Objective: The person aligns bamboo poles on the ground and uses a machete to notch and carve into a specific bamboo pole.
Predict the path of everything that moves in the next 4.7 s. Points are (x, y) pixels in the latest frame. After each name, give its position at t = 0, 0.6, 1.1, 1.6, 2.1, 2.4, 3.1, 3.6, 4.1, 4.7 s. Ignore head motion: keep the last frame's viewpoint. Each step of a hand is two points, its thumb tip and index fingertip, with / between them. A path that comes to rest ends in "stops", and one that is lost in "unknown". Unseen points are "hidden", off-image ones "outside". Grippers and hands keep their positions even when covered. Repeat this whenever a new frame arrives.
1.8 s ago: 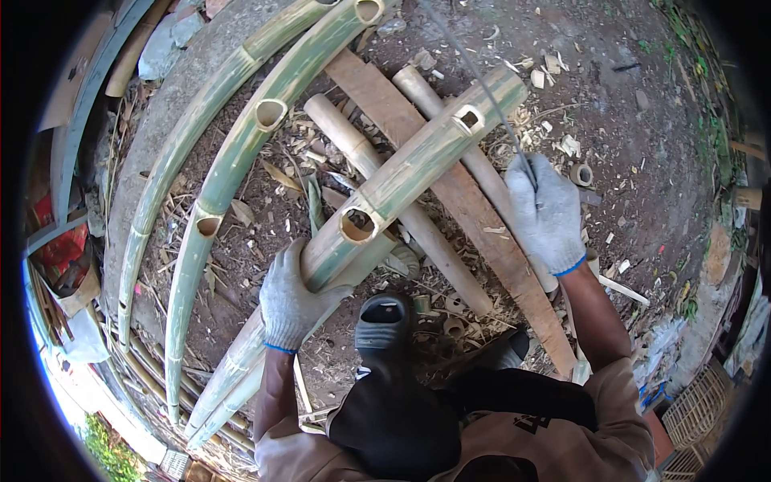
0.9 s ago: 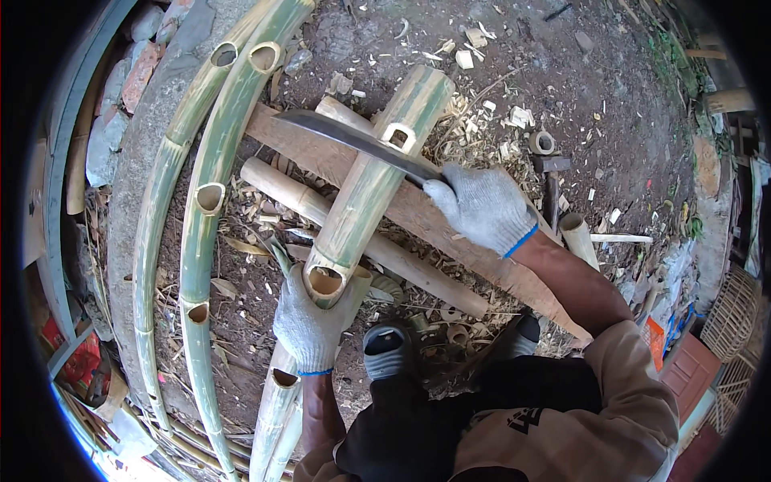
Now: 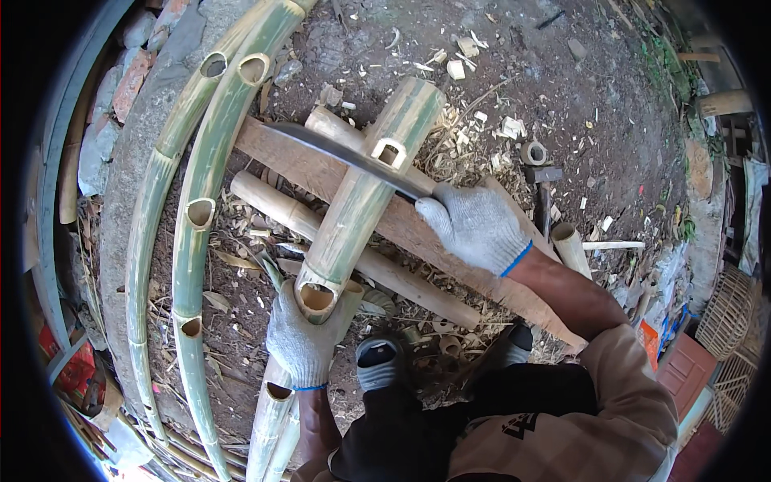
machete: (379, 171) (349, 198) (380, 170) (339, 226) (358, 194) (347, 197) (373, 175) (375, 163) (349, 179) (344, 192)
right hand: (414, 209)/(436, 201) (403, 218)/(430, 213) (422, 197)/(438, 199) (412, 234)/(433, 219) (411, 223)/(428, 211) (414, 226)/(429, 210) (412, 216)/(429, 193) (411, 215)/(427, 191) (412, 224)/(418, 191) (406, 214)/(430, 202)

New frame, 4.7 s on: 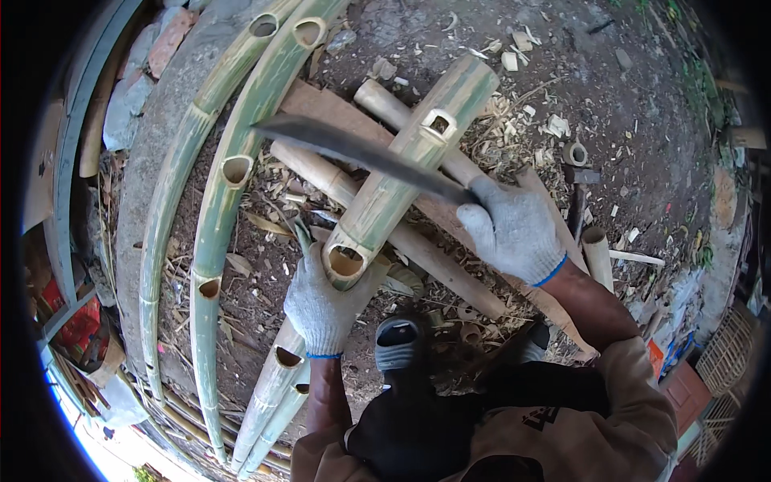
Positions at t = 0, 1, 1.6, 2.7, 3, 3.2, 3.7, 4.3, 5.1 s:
machete: (398, 167) (433, 144) (464, 120) (489, 86) (469, 114) (523, 69) (515, 69) (466, 105) (463, 120)
right hand: (458, 197)/(479, 190) (463, 178)/(485, 175) (501, 140)/(509, 142) (502, 124)/(506, 129) (502, 122)/(503, 125) (509, 110)/(510, 118) (506, 113)/(509, 117) (497, 119)/(501, 122) (491, 137)/(491, 134)

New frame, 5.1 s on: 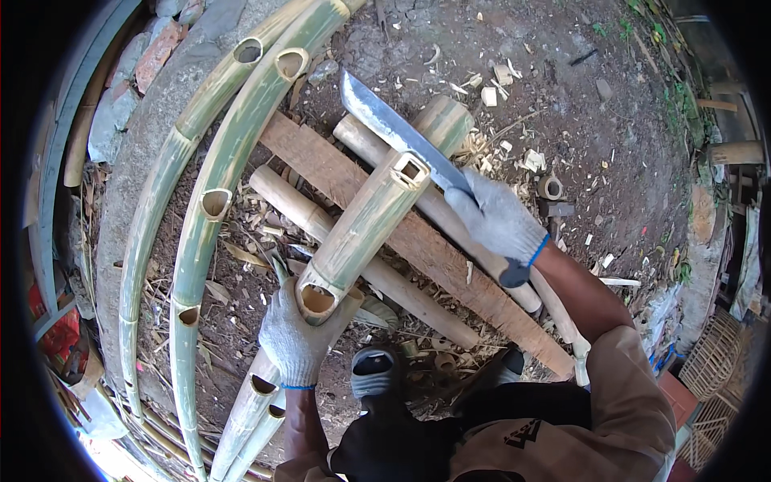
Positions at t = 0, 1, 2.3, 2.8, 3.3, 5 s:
machete: (431, 160) (420, 170) (400, 187) (393, 188) (513, 124) (407, 185)
right hand: (458, 178)/(459, 173) (461, 221)/(470, 200) (423, 242)/(446, 227) (432, 237)/(452, 225) (502, 155)/(483, 163) (443, 230)/(445, 213)

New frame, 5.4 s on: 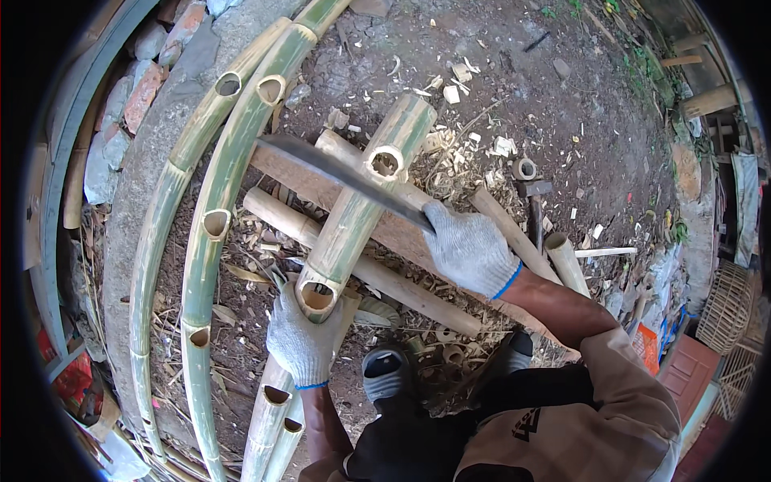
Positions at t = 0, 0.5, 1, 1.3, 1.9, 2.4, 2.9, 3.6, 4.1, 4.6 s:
machete: (379, 195) (396, 182) (389, 178) (427, 125) (415, 160) (412, 156) (371, 224) (374, 184) stops
thick green bamboo pole with carved holes: (318, 293) (321, 291) (321, 292) (319, 291) (323, 288) (322, 288) (322, 290) (324, 277) (319, 280) (319, 281)
right hand: (430, 221)/(436, 210) (440, 211)/(446, 202) (428, 205)/(437, 200) (440, 163)/(437, 173) (430, 187)/(437, 181) (431, 162)/(433, 164) (427, 226)/(435, 216) (406, 207)/(425, 192) (408, 196)/(425, 193) (404, 202)/(422, 198)

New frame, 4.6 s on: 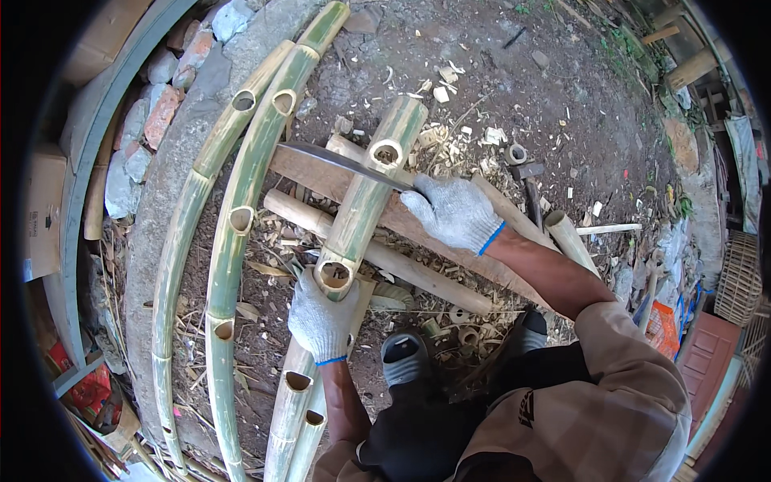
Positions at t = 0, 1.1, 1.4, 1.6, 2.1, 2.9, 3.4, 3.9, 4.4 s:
machete: (376, 176) (410, 139) (417, 119) (410, 145) (415, 132) (414, 107) (415, 112) (378, 228) (391, 170)
right hand: (405, 190)/(422, 188) (426, 151)/(434, 151) (431, 138)/(441, 142) (422, 146)/(433, 148) (422, 144)/(431, 142) (420, 141)/(427, 143) (420, 144)/(425, 153) (424, 223)/(428, 211) (427, 193)/(429, 181)

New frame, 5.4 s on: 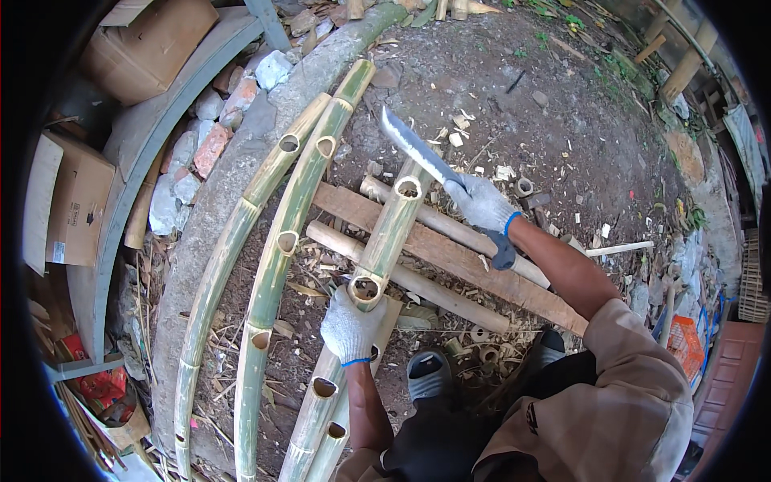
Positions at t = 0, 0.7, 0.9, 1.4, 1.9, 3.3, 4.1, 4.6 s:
machete: (438, 169) (443, 277) (473, 281) (509, 239) (497, 255) (497, 251) (507, 257) (507, 257)
thick green bamboo pole with carved holes: (366, 288) (365, 287) (360, 286) (334, 286) (329, 305) (330, 311) (300, 308) (317, 305)
short tan bamboo piece: (523, 244) (523, 244) (523, 244) (523, 244) (523, 244) (523, 244) (523, 244) (560, 228)
left hand: (383, 298)/(350, 293) (381, 298)/(344, 287) (379, 296)/(344, 284) (339, 290)/(327, 285) (344, 314)/(326, 299) (347, 316)/(328, 305) (296, 307)/(299, 306) (319, 299)/(311, 288)
right hand: (443, 191)/(448, 196) (466, 283)/(476, 271) (493, 302)/(506, 291) (510, 261)/(521, 248) (502, 282)/(511, 259) (508, 282)/(513, 266) (532, 276)/(538, 255) (532, 275)/(543, 255)

